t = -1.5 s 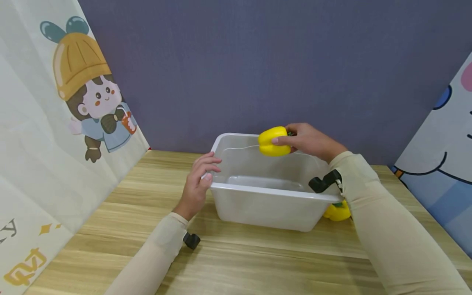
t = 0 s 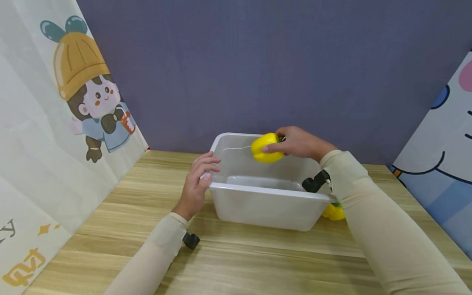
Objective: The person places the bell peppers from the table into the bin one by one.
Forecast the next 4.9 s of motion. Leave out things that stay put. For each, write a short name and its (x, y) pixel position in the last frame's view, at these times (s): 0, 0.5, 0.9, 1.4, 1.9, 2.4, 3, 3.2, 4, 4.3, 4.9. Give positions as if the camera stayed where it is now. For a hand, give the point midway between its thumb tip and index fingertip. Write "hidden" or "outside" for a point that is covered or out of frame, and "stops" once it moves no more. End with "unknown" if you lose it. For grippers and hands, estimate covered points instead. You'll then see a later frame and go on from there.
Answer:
yellow bell pepper: (268, 148) (260, 155) (256, 164) (250, 170) (265, 160) (283, 141) (313, 150) (313, 150) hidden hidden hidden
left hand: (215, 173) (214, 174) (212, 175) (212, 175) (219, 170) (229, 161) (233, 158) (233, 158) (230, 161) (228, 162) (214, 175)
right hand: (270, 146) (266, 154) (262, 163) (260, 167) (265, 161) (270, 151) (269, 140) (269, 140) (269, 140) (268, 139) (266, 142)

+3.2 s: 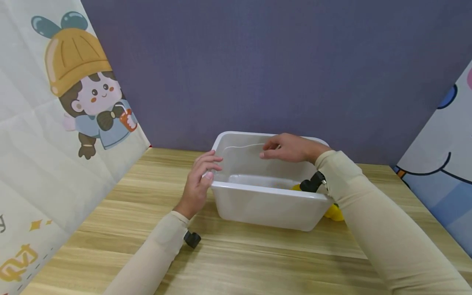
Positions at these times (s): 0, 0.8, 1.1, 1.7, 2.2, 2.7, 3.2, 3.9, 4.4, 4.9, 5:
left hand: (217, 172) (213, 176) (211, 177) (192, 190) (178, 198) (186, 193) (187, 193) (181, 196) (183, 196) stops
right hand: (263, 154) (262, 155) (261, 154) (255, 159) (251, 166) (268, 161) (282, 160) (305, 167) (318, 171) (330, 177) (332, 179)

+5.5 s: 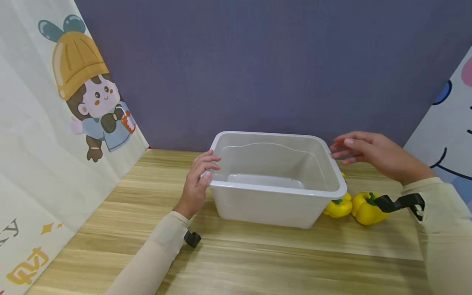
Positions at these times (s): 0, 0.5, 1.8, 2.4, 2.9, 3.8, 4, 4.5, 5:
right hand: (344, 142) (350, 151) (364, 169) (371, 174) (380, 178) (397, 182) (400, 183) (402, 186) (401, 190)

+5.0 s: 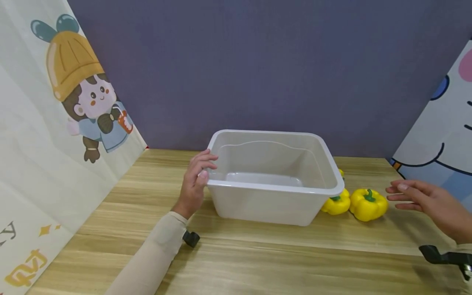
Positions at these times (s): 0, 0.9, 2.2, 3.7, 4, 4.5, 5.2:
right hand: (398, 185) (393, 194) (382, 202) (374, 203) stops

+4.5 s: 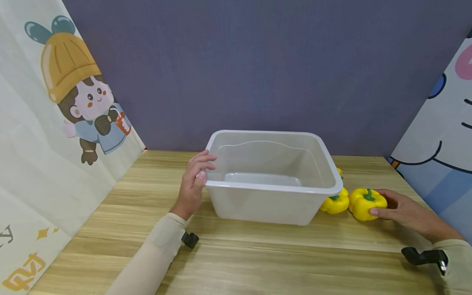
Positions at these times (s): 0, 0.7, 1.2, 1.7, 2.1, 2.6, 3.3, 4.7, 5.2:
yellow bell pepper: (368, 205) (369, 204) (371, 202) (376, 199) (376, 196) (375, 194) (375, 189) (374, 186) (374, 183)
right hand: (374, 202) (375, 199) (378, 196) (384, 193) (384, 190) (383, 187) (382, 183) (382, 178) (383, 176)

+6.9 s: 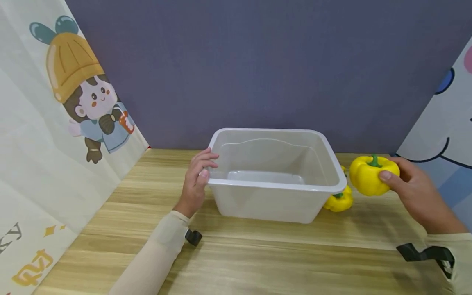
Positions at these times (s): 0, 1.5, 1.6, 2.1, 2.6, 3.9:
yellow bell pepper: (374, 176) (371, 161) (370, 160) (364, 156) (355, 151) (334, 143)
right hand: (384, 168) (381, 153) (380, 152) (375, 147) (366, 141) (342, 134)

